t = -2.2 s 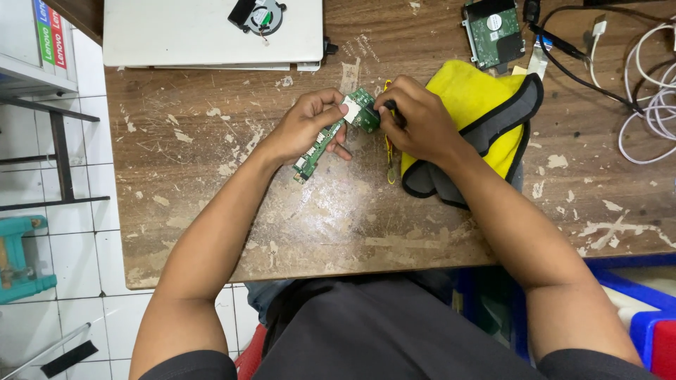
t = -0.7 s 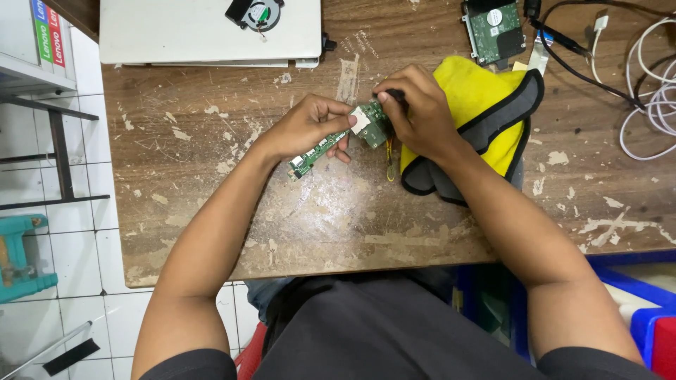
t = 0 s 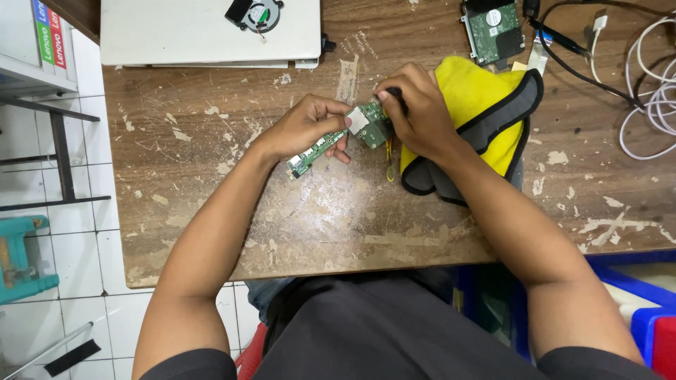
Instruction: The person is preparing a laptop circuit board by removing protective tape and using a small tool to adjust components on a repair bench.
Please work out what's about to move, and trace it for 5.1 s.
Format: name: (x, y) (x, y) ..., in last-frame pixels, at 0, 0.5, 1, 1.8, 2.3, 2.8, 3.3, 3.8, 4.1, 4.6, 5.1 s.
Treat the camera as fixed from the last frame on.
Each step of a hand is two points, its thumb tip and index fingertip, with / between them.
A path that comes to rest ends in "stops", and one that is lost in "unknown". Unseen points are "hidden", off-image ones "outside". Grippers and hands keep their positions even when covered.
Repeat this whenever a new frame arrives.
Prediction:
small black tool: (394, 96) (394, 96) (394, 101) (391, 111) (387, 115) (390, 114) (385, 125) (384, 125) (390, 121) (386, 125) (389, 114)
left hand: (347, 126)/(364, 123) (349, 122)/(365, 114) (346, 122)/(363, 119) (343, 120)/(361, 113) (345, 125)/(361, 110) (349, 128)/(359, 110) (351, 130)/(359, 110) (351, 128)/(355, 109) (351, 127)/(354, 108) (353, 130)/(359, 112) (347, 131)/(363, 102)
right hand: (383, 93)/(377, 94) (379, 97)/(378, 96) (379, 100)/(377, 100) (369, 111)/(366, 108) (367, 113)/(365, 113) (369, 109)/(366, 109) (363, 119)/(361, 120) (361, 122)/(358, 122) (365, 118)/(364, 119) (362, 119)/(360, 119) (370, 110)/(363, 106)

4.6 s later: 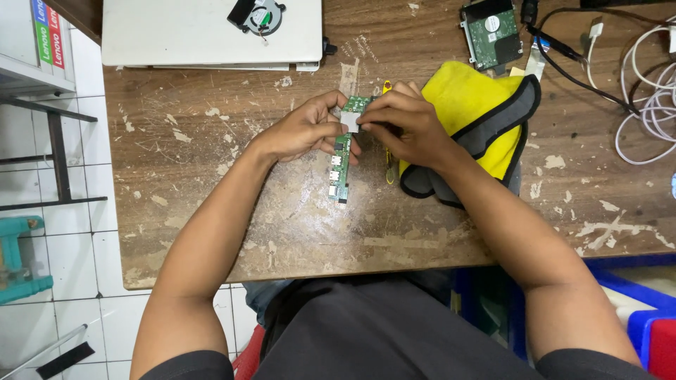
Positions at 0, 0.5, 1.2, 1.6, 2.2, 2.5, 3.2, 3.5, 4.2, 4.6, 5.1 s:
small black tool: (387, 128) (389, 116) (386, 117) (387, 114) (385, 113) (383, 115) stops
left hand: (353, 132)/(359, 114) (348, 133)/(363, 104) (348, 133)/(365, 107) (346, 134)/(366, 107) (345, 131)/(363, 108) (344, 132)/(362, 107) (343, 132)/(362, 109) (344, 131)/(364, 113) (339, 128)/(358, 113) stops
right hand: (363, 121)/(361, 121) (370, 113)/(364, 109) (369, 112)/(361, 108) (371, 109)/(364, 104) (370, 110)/(362, 105) (367, 114)/(362, 111) (365, 121)/(362, 120) (365, 121)/(361, 121) (368, 115)/(364, 113) (366, 120)/(361, 119) (367, 116)/(363, 114)

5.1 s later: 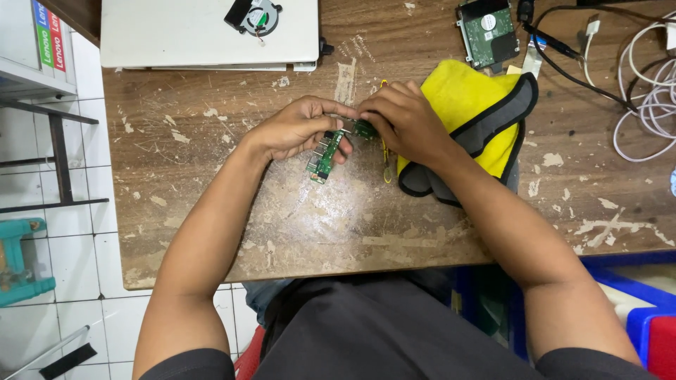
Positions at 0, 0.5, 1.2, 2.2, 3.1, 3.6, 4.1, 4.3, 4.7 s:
left hand: (337, 126)/(359, 116) (338, 125)/(358, 117) (337, 125)/(359, 115) (340, 119)/(362, 113) (339, 111)/(362, 114) (338, 122)/(362, 107) (347, 126)/(363, 108) stops
right hand: (363, 116)/(359, 114) (361, 118)/(356, 118) (364, 118)/(359, 116) (369, 123)/(361, 122) (364, 121)/(352, 117) (376, 113)/(366, 114) (359, 126)/(354, 124) stops

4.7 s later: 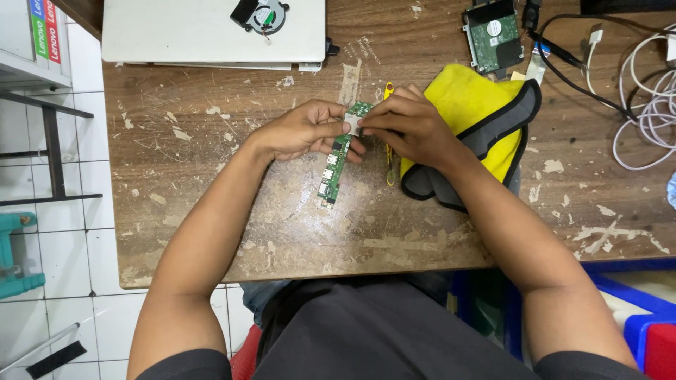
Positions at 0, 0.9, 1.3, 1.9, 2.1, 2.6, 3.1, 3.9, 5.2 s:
green L-shaped circuit board: (343, 142) (348, 133) (350, 127) (350, 126) stops
left hand: (354, 128)/(368, 129) (350, 118)/(358, 117) (347, 118)/(356, 111) (346, 112)/(354, 107) (342, 120)/(353, 109) (346, 131)/(365, 108) (350, 131)/(368, 106) (345, 130)/(362, 100) (347, 132)/(364, 94)
right hand: (365, 125)/(360, 125) (364, 129)/(357, 126) (362, 132)/(357, 129) (360, 131)/(353, 126) (361, 131)/(353, 126) (358, 138)/(350, 129) (358, 137)/(354, 129) (357, 140)/(355, 139) (350, 145)/(355, 143)

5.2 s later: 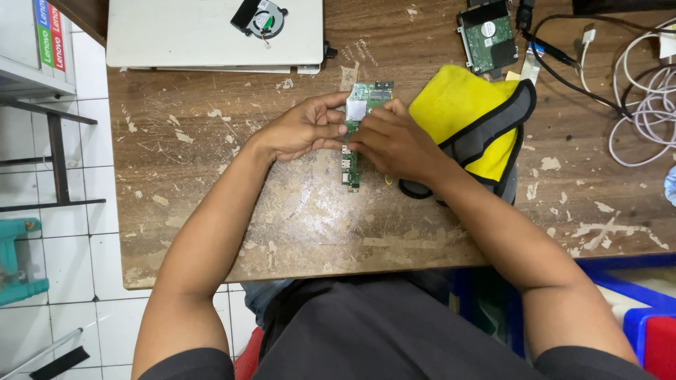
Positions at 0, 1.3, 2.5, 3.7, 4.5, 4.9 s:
left hand: (345, 132)/(362, 95) (347, 131)/(360, 91) (351, 131)/(362, 89) (350, 130)/(357, 88) (347, 126)/(348, 81) (346, 125)/(349, 80)

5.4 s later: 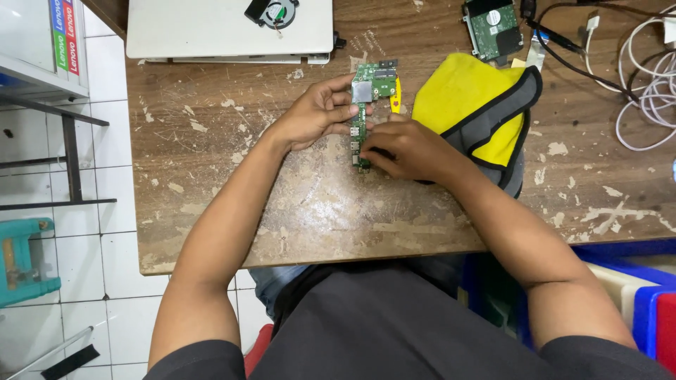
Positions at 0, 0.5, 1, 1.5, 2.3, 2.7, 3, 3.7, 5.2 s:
small black tool: (380, 153) (382, 150) (375, 154) (367, 159) hidden hidden hidden (379, 150) (382, 149)
right hand: (362, 155)/(362, 153) (364, 151)/(364, 150) (358, 155)/(355, 153) (358, 157)/(357, 153) (360, 145)/(355, 144) (359, 144)/(355, 140) (364, 140)/(367, 137) (365, 154)/(368, 153) (367, 151)/(371, 149)

